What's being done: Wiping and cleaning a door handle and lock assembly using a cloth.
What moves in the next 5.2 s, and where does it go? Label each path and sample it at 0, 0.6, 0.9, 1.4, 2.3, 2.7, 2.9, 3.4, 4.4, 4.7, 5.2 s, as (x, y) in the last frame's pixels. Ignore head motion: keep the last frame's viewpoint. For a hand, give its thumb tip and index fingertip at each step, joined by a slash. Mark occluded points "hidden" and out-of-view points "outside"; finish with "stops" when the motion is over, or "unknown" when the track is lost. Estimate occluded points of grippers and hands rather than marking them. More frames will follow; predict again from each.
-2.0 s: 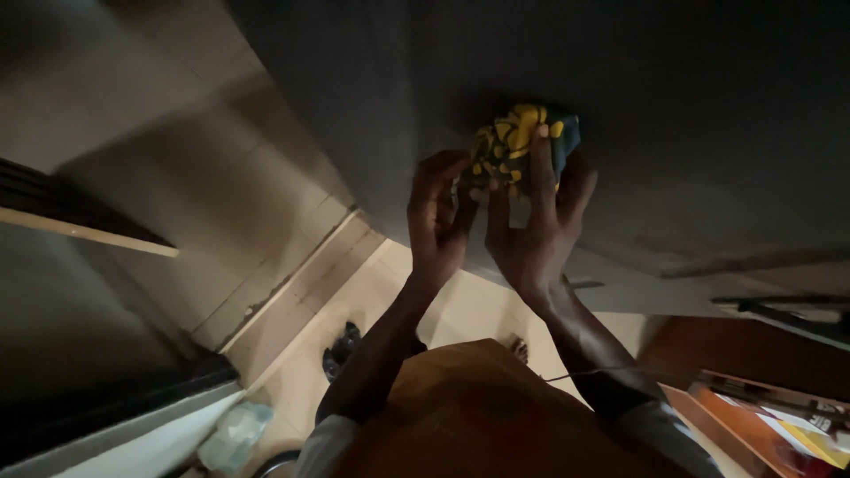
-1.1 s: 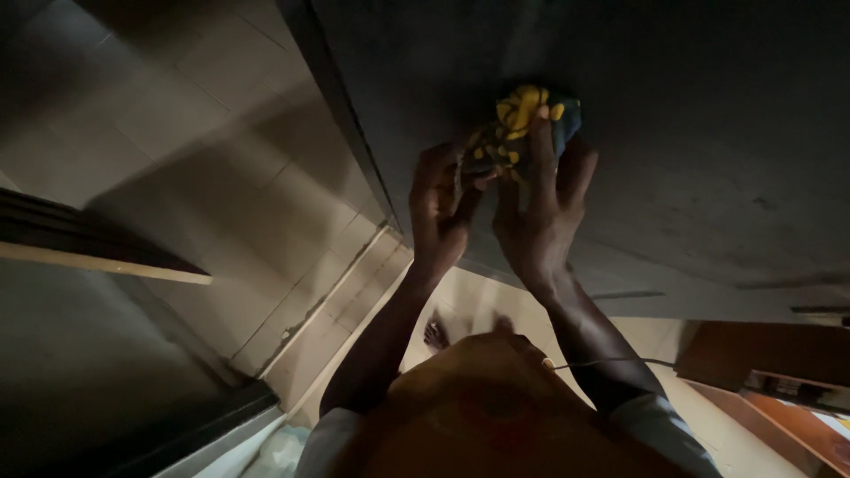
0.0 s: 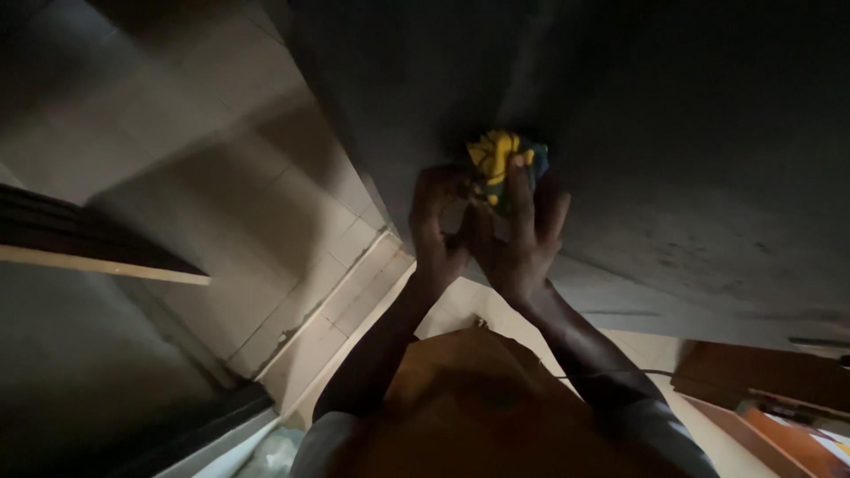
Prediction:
yellow and dark green patterned cloth: (502, 165) (487, 189) (484, 195) (496, 196) (518, 156) (480, 142) (460, 129) (407, 107) (389, 110) (378, 105) (368, 101)
left hand: (478, 210)/(464, 179) (463, 217)/(456, 200) (461, 221)/(460, 206) (476, 215)/(470, 200) (481, 191)/(475, 159) (457, 196)/(438, 150) (428, 199)/(412, 144) (381, 190)/(356, 126) (378, 178)/(372, 123) (371, 171)/(369, 121) (321, 141)/(321, 88)
right hand: (483, 200)/(515, 168) (472, 213)/(498, 184) (469, 221)/(494, 192) (485, 222)/(506, 191) (505, 201)/(534, 156) (470, 185)/(496, 137) (446, 172)/(477, 124) (391, 164)/(389, 131) (378, 152)/(386, 115) (364, 136)/(375, 106) (340, 122)/(373, 113)

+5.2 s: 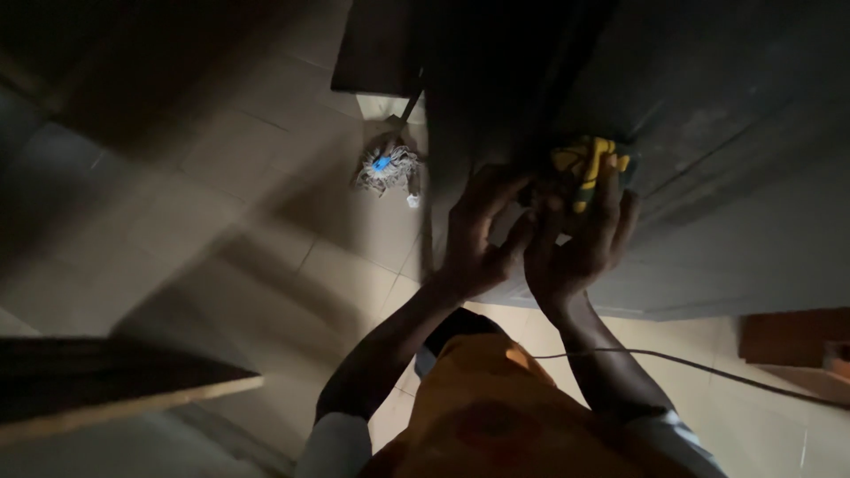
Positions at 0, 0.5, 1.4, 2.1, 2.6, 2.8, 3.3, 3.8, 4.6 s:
yellow and dark green patterned cloth: (584, 173) (593, 150) (584, 113) (554, 73) (514, 28) (517, 43) (542, 78) (548, 5) outside
left hand: (533, 220)/(528, 171) (524, 174)/(528, 118) (503, 140)/(527, 98) (446, 107)/(489, 64) (381, 86)/outside (404, 90)/outside (432, 111)/outside (405, 93)/outside (344, 33)/outside
right hand: (551, 198)/(579, 182) (566, 163)/(647, 128) (545, 87)/(678, 29) (443, 52)/(607, 6) (486, 93)/(579, 58) (498, 73)/(600, 21) (533, 138)/(608, 90) (487, 66)/outside outside

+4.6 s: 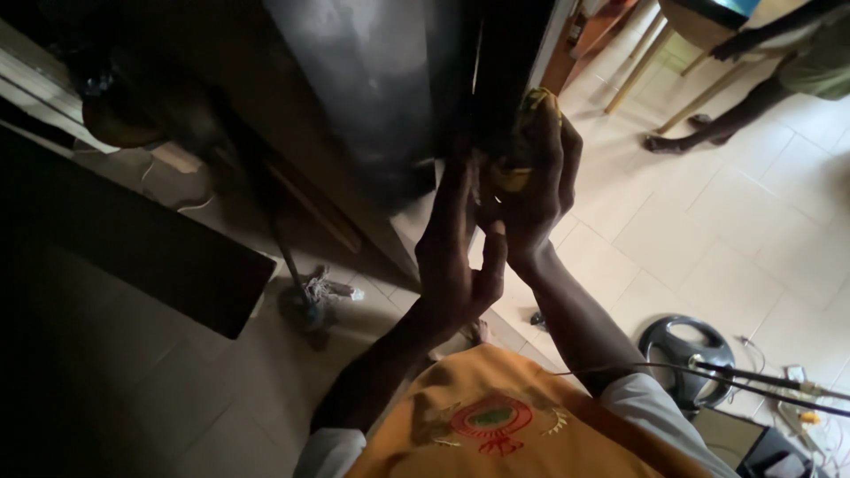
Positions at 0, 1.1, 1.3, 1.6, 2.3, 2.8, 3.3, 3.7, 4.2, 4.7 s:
yellow and dark green patterned cloth: (521, 139) (521, 157) (519, 157) (525, 149) (519, 157) (516, 167) (526, 162) (522, 155) (519, 161) (514, 166)
left hand: (499, 220)/(463, 155) (525, 209)/(493, 155) (522, 208)/(491, 155) (516, 210)/(488, 157) (507, 209)/(491, 153) (502, 212)/(493, 153) (511, 209)/(497, 155) (504, 210)/(493, 153) stops
right hand: (486, 150)/(552, 105) (510, 174)/(534, 127) (510, 174)/(534, 128) (514, 161)/(542, 115) (501, 173)/(532, 127) (488, 186)/(524, 141) (516, 171)/(538, 130) (504, 168)/(533, 127) (500, 173)/(528, 132) (504, 181)/(523, 141)

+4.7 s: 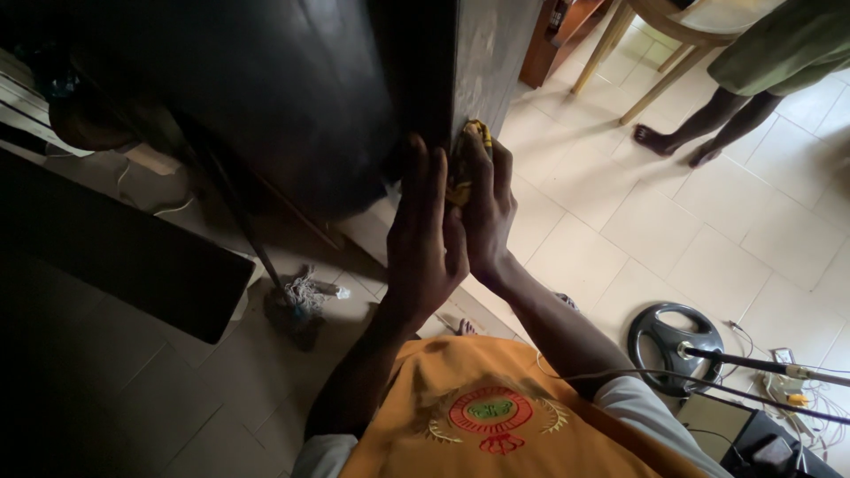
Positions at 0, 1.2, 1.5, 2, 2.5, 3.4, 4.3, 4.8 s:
yellow and dark green patterned cloth: (467, 158) (467, 168) (467, 171) (466, 175) (469, 167) (468, 150) (468, 168) (470, 182)
left hand: (456, 211)/(436, 151) (456, 219)/(442, 165) (456, 219)/(441, 164) (459, 218)/(441, 163) (454, 219)/(441, 164) (454, 220)/(438, 168) (462, 218)/(443, 163) (464, 232)/(441, 180)
right hand: (458, 174)/(475, 131) (454, 184)/(473, 142) (450, 188)/(471, 146) (452, 192)/(468, 153) (459, 187)/(475, 141) (447, 167)/(476, 119) (451, 191)/(469, 152) (452, 206)/(466, 164)

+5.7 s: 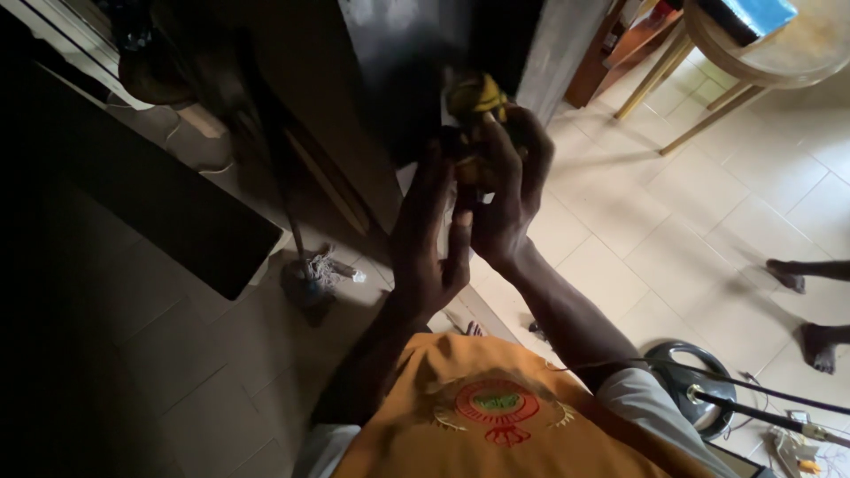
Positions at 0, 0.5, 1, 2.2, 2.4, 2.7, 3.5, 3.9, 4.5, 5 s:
yellow and dark green patterned cloth: (475, 122) (464, 107) (461, 134) (491, 152) (510, 141) (511, 130) stops
left hand: (465, 214)/(447, 161) (466, 211)/(451, 165) (464, 207)/(454, 176) (474, 204)/(465, 173) (477, 210)/(465, 177) (481, 207)/(472, 174) (486, 193)/(482, 168) (495, 190)/(492, 167) stops
right hand: (460, 161)/(492, 122) (454, 153)/(465, 136) (457, 181)/(470, 165) (471, 188)/(504, 170) (482, 166)/(525, 137) (486, 153)/(526, 121) (486, 156)/(527, 115) (486, 161)/(534, 110) (495, 152)/(533, 111) (493, 151)/(536, 109)

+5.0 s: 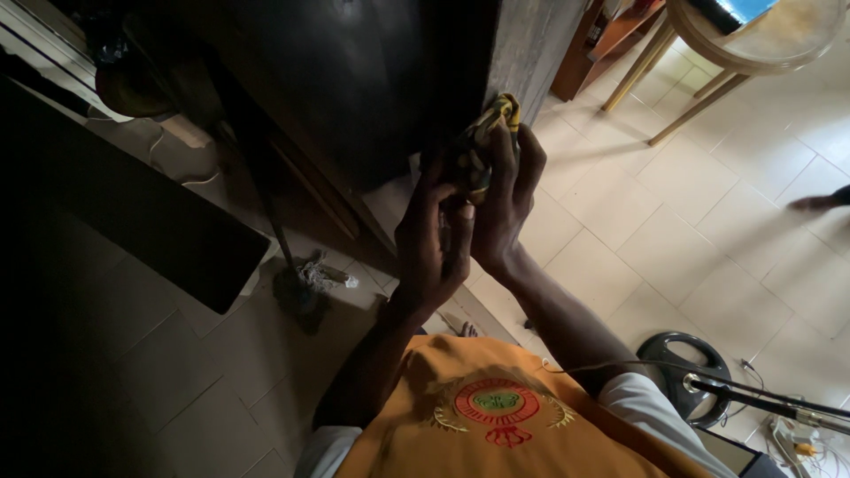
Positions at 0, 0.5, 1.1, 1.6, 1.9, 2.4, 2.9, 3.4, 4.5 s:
yellow and dark green patterned cloth: (486, 142) (487, 144) (484, 146) (482, 155) (481, 160) (479, 167) (479, 173) (477, 177) (488, 147)
right hand: (464, 165)/(504, 122) (468, 160)/(506, 120) (471, 160)/(502, 123) (469, 168)/(499, 133) (467, 175)/(495, 141) (465, 184)/(492, 150) (466, 191)/(492, 157) (464, 197)/(489, 163) (475, 163)/(511, 121)

